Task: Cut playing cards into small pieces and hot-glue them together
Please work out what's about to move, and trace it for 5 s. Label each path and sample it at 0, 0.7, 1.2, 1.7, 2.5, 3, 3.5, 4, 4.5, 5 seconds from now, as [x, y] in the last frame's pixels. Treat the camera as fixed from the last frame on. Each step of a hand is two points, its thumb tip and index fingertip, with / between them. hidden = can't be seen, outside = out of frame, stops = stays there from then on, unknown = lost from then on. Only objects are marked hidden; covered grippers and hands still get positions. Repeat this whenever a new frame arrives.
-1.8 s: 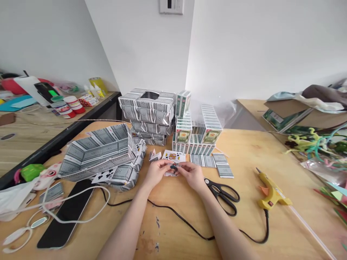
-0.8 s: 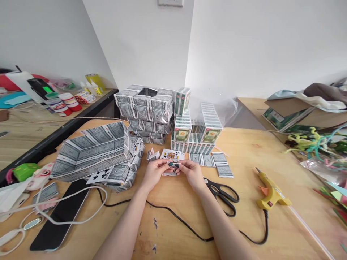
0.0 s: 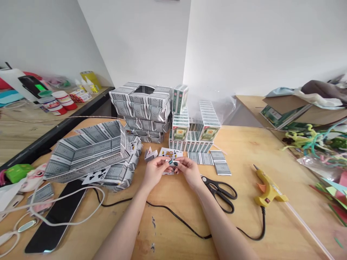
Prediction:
left hand: [172, 163]/[171, 160] [174, 168]/[173, 163] [173, 165]/[172, 163] [173, 163]/[171, 165] [175, 166]/[175, 165] [173, 165]/[173, 167] [174, 165]/[173, 167] [165, 166]/[167, 167] [170, 165]/[172, 166] [170, 160]/[172, 162]
right hand: [176, 163]/[175, 162] [177, 161]/[176, 164] [178, 161]/[176, 164] [178, 160]/[176, 164] [179, 158]/[179, 164] [179, 159]/[180, 166] [180, 159]/[182, 166] [173, 164]/[175, 166] [175, 166]/[177, 165] [171, 169]/[170, 169]

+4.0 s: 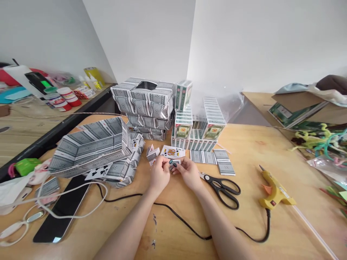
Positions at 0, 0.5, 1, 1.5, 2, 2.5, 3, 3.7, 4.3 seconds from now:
left hand: [167, 164]/[169, 165] [171, 164]/[174, 165] [171, 158]/[174, 160] [171, 159]/[174, 162] [170, 159]/[171, 165] [171, 161]/[170, 171] [168, 156]/[170, 166] [172, 158]/[177, 161] [169, 155]/[175, 157]
right hand: [175, 163]/[176, 164] [176, 164]/[179, 163] [172, 168]/[172, 167] [171, 166]/[175, 175] [170, 167]/[171, 173] [171, 169]/[176, 175] [175, 164]/[171, 167] [174, 163]/[173, 170] [171, 168]/[173, 161]

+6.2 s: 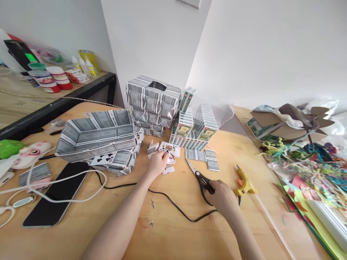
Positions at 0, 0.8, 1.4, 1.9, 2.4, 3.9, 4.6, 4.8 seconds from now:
black-handled scissors: [203, 181] [196, 187] [178, 184] [176, 177] stops
right hand: [209, 190]/[208, 190] [197, 191]/[195, 199] [180, 185]/[175, 193] [177, 178]/[173, 185] [178, 177]/[172, 185] [177, 176]/[174, 185] stops

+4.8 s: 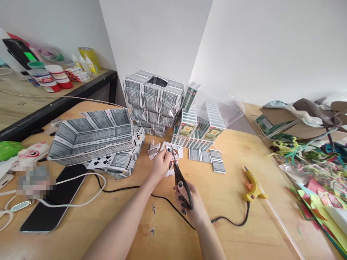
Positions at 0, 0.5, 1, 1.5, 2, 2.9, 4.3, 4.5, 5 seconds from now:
black-handled scissors: [180, 179] [181, 179] [184, 177] [207, 189] [211, 182] [221, 190] stops
small folded piece of playing card: [172, 154] [172, 154] [171, 154] [168, 151] [164, 150] hidden hidden hidden hidden
bunch of playing card scraps: [170, 172] [170, 172] [170, 172] [170, 172] [170, 172] [165, 167] [163, 169] stops
left hand: [169, 153]/[167, 161] [170, 153]/[168, 160] [170, 153]/[169, 163] [170, 153]/[168, 158] [165, 152]/[165, 155] [160, 172]/[158, 157] [158, 176]/[162, 162] [159, 174]/[163, 160] [155, 176]/[163, 164]
right hand: [179, 182]/[178, 190] [180, 181]/[180, 189] [180, 179]/[181, 188] [211, 199]/[210, 194] [214, 181]/[212, 175] [187, 159]/[187, 161] [170, 175]/[163, 161] [170, 178]/[163, 165] [167, 178]/[166, 167]

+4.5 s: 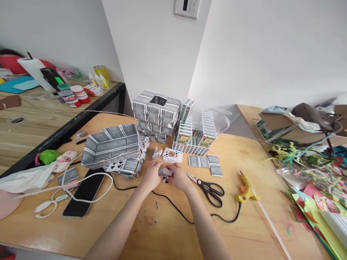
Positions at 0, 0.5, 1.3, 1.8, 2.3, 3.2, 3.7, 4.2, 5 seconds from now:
bunch of playing card scraps: [165, 173] [166, 174] [168, 178] [170, 175] [134, 150] hidden hidden hidden hidden
left hand: [161, 176]/[165, 164] [158, 178]/[165, 167] [163, 182]/[168, 175] [167, 178]/[170, 179] [137, 157]/[135, 149] [173, 162]/[176, 155] [175, 160]/[175, 160] [169, 159]/[167, 166] [171, 161]/[172, 158]
right hand: [170, 179]/[164, 168] [168, 180]/[168, 170] [174, 186]/[170, 172] [175, 182]/[172, 173] [176, 184]/[174, 181] [176, 185]/[174, 181] [177, 184]/[174, 181] [178, 183]/[176, 179] [181, 163]/[179, 161]

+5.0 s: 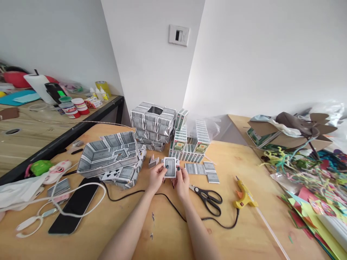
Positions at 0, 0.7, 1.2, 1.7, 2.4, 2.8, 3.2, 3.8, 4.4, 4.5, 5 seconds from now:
left hand: [168, 168]/[169, 165] [175, 186]/[171, 160] [169, 172]/[168, 164] [171, 172]/[167, 177] [170, 171]/[168, 176] stops

